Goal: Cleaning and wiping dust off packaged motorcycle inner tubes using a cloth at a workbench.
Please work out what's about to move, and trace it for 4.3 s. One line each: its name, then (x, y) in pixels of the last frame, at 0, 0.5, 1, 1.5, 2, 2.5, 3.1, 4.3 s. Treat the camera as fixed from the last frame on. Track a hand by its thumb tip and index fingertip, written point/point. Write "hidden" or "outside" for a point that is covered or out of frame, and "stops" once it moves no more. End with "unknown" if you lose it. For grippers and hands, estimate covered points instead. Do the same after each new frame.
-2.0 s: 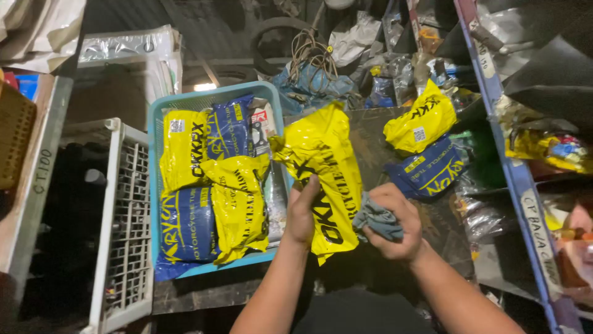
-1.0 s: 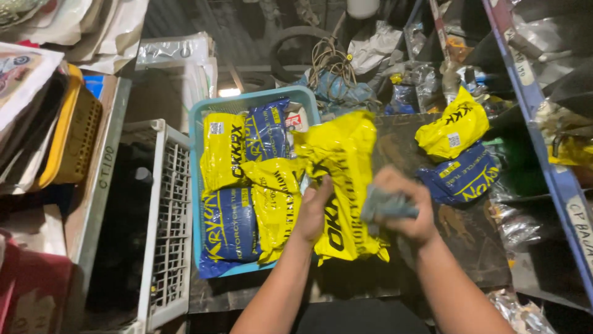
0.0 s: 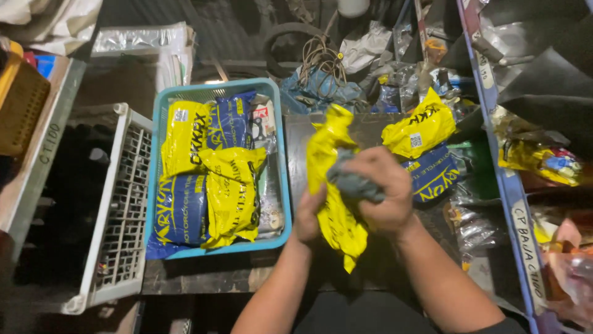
yellow OKKRX inner tube packet: (334, 186) (307, 181) (306, 189) (343, 180) (324, 174) (299, 180) (325, 182) (297, 178)
grey-blue wiping cloth: (353, 180) (320, 225) (323, 183) (356, 185) (337, 225) (312, 189) (343, 212) (322, 192)
left hand: (323, 188)/(330, 173) (276, 177)/(301, 163) (284, 182)/(306, 172) (328, 175)/(343, 159) (297, 175)/(321, 157) (276, 178)/(299, 163) (304, 187)/(317, 167) (271, 174)/(295, 159)
right hand: (353, 191)/(341, 169) (320, 242)/(306, 215) (326, 190)/(310, 168) (364, 194)/(341, 173) (334, 236)/(320, 221) (315, 193)/(300, 177) (357, 229)/(333, 196) (328, 204)/(319, 183)

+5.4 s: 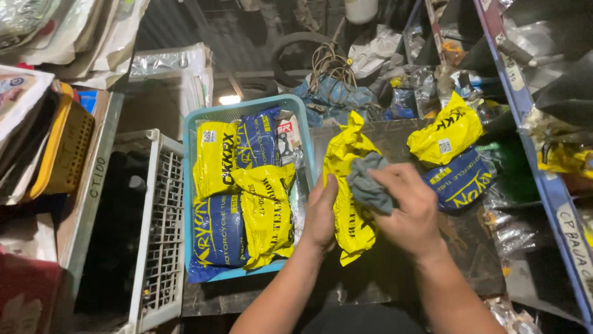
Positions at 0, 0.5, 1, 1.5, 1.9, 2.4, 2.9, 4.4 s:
yellow OKKRX inner tube packet: (351, 187) (360, 179) (394, 188) (355, 191) (340, 194) (393, 185) (367, 191) (429, 181)
grey-blue wiping cloth: (369, 182) (376, 218) (431, 171) (397, 171) (377, 186) (405, 213) (392, 228) (470, 197)
left hand: (330, 175)/(345, 160) (335, 169)/(348, 156) (370, 177)/(385, 171) (338, 183)/(350, 181) (340, 198)/(341, 177) (387, 217)/(389, 185) (364, 214)/(359, 181) (407, 184)/(406, 161)
right hand: (366, 194)/(368, 174) (399, 232)/(377, 213) (442, 175)/(427, 157) (398, 185)/(395, 164) (379, 192)/(379, 173) (405, 254)/(403, 199) (407, 258)/(387, 217) (452, 204)/(460, 185)

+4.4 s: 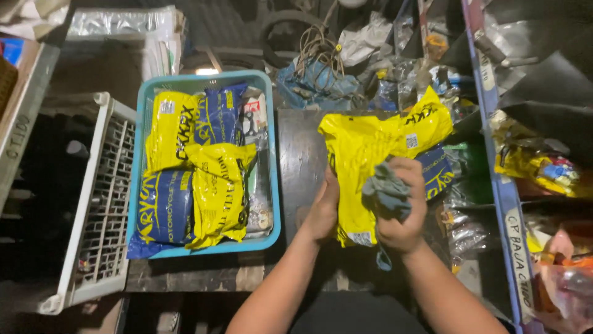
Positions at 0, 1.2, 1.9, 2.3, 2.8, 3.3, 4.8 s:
yellow OKKRX inner tube packet: (359, 172) (297, 159) (281, 149) (255, 114) (259, 112) (249, 120) (249, 120)
blue KRYON inner tube packet: (436, 174) (436, 174) (436, 174) (436, 174) (436, 174) (436, 174) (345, 195)
grey-blue wiping cloth: (388, 190) (295, 237) (303, 186) (273, 121) (287, 117) (397, 156) (369, 209)
left hand: (337, 173)/(346, 151) (272, 168)/(288, 150) (280, 148)/(246, 136) (238, 98)/(217, 89) (254, 110)/(233, 98) (387, 158)/(370, 135) (347, 196)/(325, 195)
right hand: (370, 195)/(382, 177) (292, 245)/(289, 218) (281, 204)/(290, 166) (253, 124)/(263, 116) (269, 117)/(283, 110) (381, 151)/(391, 143) (370, 187)/(374, 183)

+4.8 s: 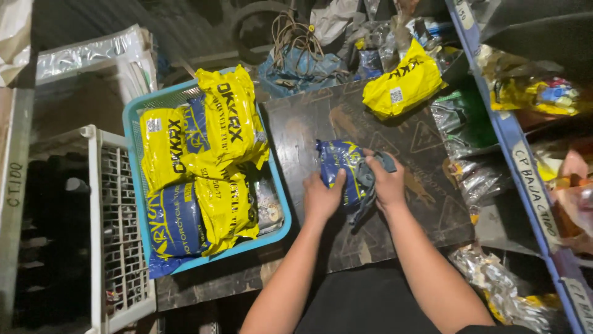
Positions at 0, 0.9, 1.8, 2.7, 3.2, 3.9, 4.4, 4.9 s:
blue KRYON inner tube packet: (343, 173) (316, 173) (323, 182) (298, 191) (301, 179) (322, 185) (296, 187) (312, 173)
grey-blue wiping cloth: (369, 181) (352, 158) (323, 158) (280, 143) (276, 183) (325, 162) (278, 141) (301, 190)
left hand: (344, 173)/(323, 178) (286, 152)/(313, 147) (286, 161)/(314, 152) (261, 167)/(292, 154) (261, 152)/(289, 147) (286, 157)/(318, 145) (272, 159)/(298, 148) (275, 151)/(305, 145)
right hand: (365, 158)/(368, 154) (334, 150)/(344, 135) (342, 173)/(320, 158) (280, 157)/(276, 143) (280, 196)/(273, 179) (327, 169)/(317, 154) (291, 155)/(275, 124) (314, 216)/(289, 200)

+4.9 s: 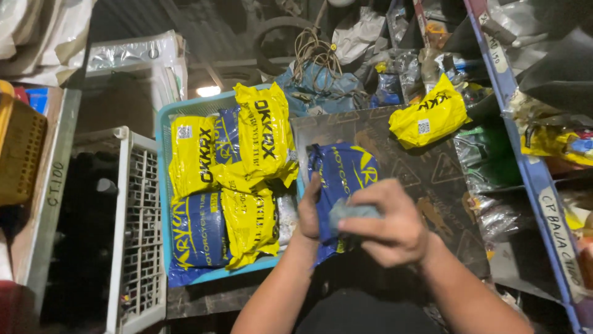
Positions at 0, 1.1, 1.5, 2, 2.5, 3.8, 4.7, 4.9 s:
blue KRYON inner tube packet: (341, 193) (351, 195) (359, 201) (367, 196) (368, 186) (374, 197) (342, 200) (351, 198)
grey-blue wiping cloth: (352, 216) (386, 176) (388, 177) (403, 201) (405, 178) (400, 171) (357, 186) (370, 191)
left hand: (313, 169)/(343, 166) (329, 180)/(335, 169) (340, 186)/(345, 174) (343, 185)/(350, 172) (336, 165)/(341, 156) (349, 176)/(375, 173) (320, 181)/(347, 178) (328, 181)/(349, 174)
right hand: (364, 245)/(339, 226) (387, 183)/(385, 161) (391, 185)/(386, 166) (402, 211)/(393, 193) (390, 190)/(400, 164) (388, 175)/(387, 155) (346, 207)/(346, 178) (363, 202)/(361, 181)

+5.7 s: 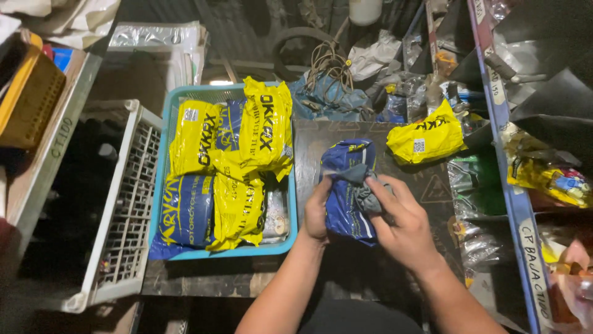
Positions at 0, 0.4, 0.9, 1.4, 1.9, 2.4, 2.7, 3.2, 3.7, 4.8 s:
blue KRYON inner tube packet: (347, 193) (328, 192) (336, 192) (372, 197) (328, 201) (330, 204) (361, 203) (384, 192) (355, 200) (374, 196)
grey-blue wiping cloth: (365, 188) (350, 180) (359, 188) (400, 208) (356, 208) (348, 209) (396, 191) (423, 223) (389, 189) (408, 181)
left hand: (326, 178)/(346, 169) (315, 171)/(338, 170) (323, 178)/(339, 171) (362, 182)/(375, 173) (309, 184)/(328, 175) (317, 186)/(334, 179) (340, 184)/(362, 175) (363, 173)/(392, 167) (332, 176)/(358, 178) (355, 175)/(376, 171)
right hand: (369, 207)/(367, 180) (349, 191)/(347, 172) (355, 198)/(360, 176) (398, 218)/(392, 198) (352, 218)/(345, 206) (342, 222)/(333, 207) (381, 197)/(382, 182) (416, 228)/(413, 211) (381, 190)/(383, 173) (398, 181)/(399, 170)

